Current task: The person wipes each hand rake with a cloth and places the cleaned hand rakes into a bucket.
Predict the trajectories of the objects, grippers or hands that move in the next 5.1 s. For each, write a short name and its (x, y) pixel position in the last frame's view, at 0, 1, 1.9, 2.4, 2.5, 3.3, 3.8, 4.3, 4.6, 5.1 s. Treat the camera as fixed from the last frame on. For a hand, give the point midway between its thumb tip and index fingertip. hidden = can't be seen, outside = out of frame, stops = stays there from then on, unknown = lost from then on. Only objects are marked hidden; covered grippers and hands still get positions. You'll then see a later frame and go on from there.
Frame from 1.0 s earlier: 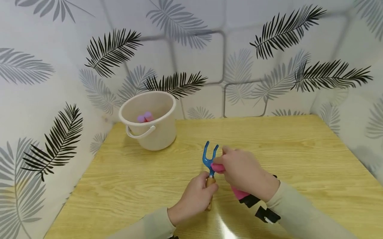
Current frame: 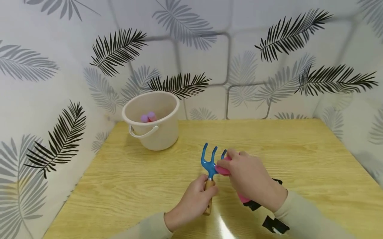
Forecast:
blue hand rake with wooden handle: (211, 177) (215, 183) (215, 183) (217, 186) (216, 185) (214, 185) (210, 181) stops
pink cloth with black trim: (224, 170) (215, 173) (214, 167) (218, 169) (220, 171) (232, 173) (218, 179) (215, 173) stops
left hand: (217, 181) (220, 188) (220, 187) (223, 191) (221, 189) (219, 189) (216, 184) (214, 181) (217, 186) (217, 184)
right hand: (224, 163) (217, 168) (215, 163) (219, 165) (221, 167) (231, 170) (220, 173) (215, 169) stops

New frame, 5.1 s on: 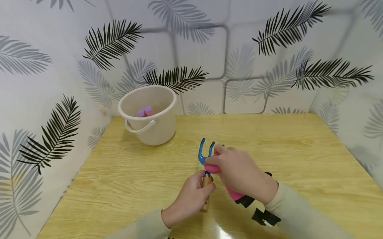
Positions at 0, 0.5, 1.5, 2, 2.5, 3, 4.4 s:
blue hand rake with wooden handle: (208, 175) (207, 172) (214, 179) (212, 177) (215, 180) (216, 181) (206, 174)
pink cloth with black trim: (214, 169) (221, 166) (217, 157) (219, 170) (213, 166) (212, 166) (226, 166)
left hand: (214, 178) (214, 177) (219, 184) (219, 181) (219, 186) (220, 188) (213, 179)
right hand: (213, 163) (217, 160) (218, 153) (217, 165) (213, 163) (211, 162) (225, 161)

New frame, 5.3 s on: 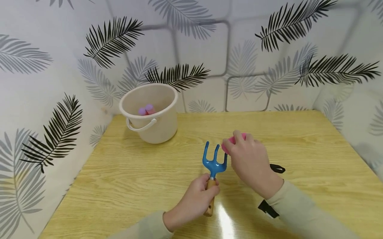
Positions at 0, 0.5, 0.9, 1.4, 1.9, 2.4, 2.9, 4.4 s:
pink cloth with black trim: (230, 142) (219, 171) (223, 145) (217, 170) (211, 155) (210, 152) (217, 171) (227, 172)
right hand: (226, 148) (220, 164) (221, 148) (218, 164) (213, 153) (213, 150) (217, 166) (225, 169)

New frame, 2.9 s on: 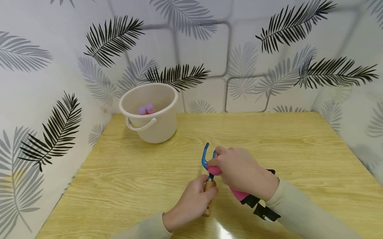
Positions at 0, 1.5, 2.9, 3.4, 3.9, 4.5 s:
blue hand rake with wooden handle: (211, 178) (215, 181) (215, 180) (219, 183) (217, 183) (216, 184)
pink cloth with black trim: (216, 171) (226, 172) (242, 142) (221, 174) (234, 142) (215, 171)
left hand: (217, 182) (221, 186) (222, 184) (224, 188) (222, 188) (220, 190)
right hand: (216, 166) (224, 169) (233, 150) (223, 167) (224, 152) (216, 167)

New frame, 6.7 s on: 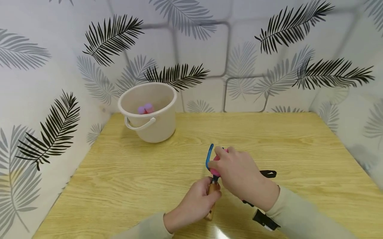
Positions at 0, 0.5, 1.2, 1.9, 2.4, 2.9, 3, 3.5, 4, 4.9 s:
blue hand rake with wooden handle: (215, 180) (212, 180) (210, 179) (211, 179) (208, 179) (204, 169) (204, 168) (203, 173) (206, 171) (208, 175)
pink cloth with black trim: (215, 171) (216, 172) (213, 170) (225, 171) (232, 156) (233, 159) (232, 158) (216, 169) (223, 159) (219, 164)
left hand: (220, 187) (217, 187) (215, 185) (216, 185) (214, 184) (207, 169) (207, 168) (210, 169) (213, 174) (214, 177)
right hand: (217, 166) (216, 167) (213, 165) (224, 165) (230, 152) (223, 151) (221, 150) (210, 160) (216, 152) (218, 160)

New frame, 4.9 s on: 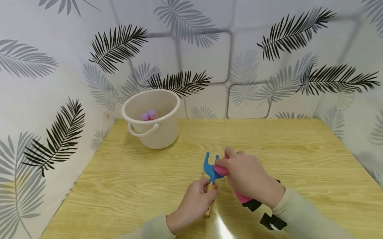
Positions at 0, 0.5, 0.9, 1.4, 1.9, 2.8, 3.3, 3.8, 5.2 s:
blue hand rake with wooden handle: (212, 182) (214, 184) (214, 183) (210, 183) (210, 179) (212, 182) (210, 184) (204, 176) (207, 179)
pink cloth with black trim: (223, 171) (216, 162) (210, 173) (213, 175) (213, 170) (206, 170) (206, 173) (211, 170) (207, 173)
right hand: (221, 166) (216, 159) (212, 168) (212, 169) (211, 165) (209, 164) stops

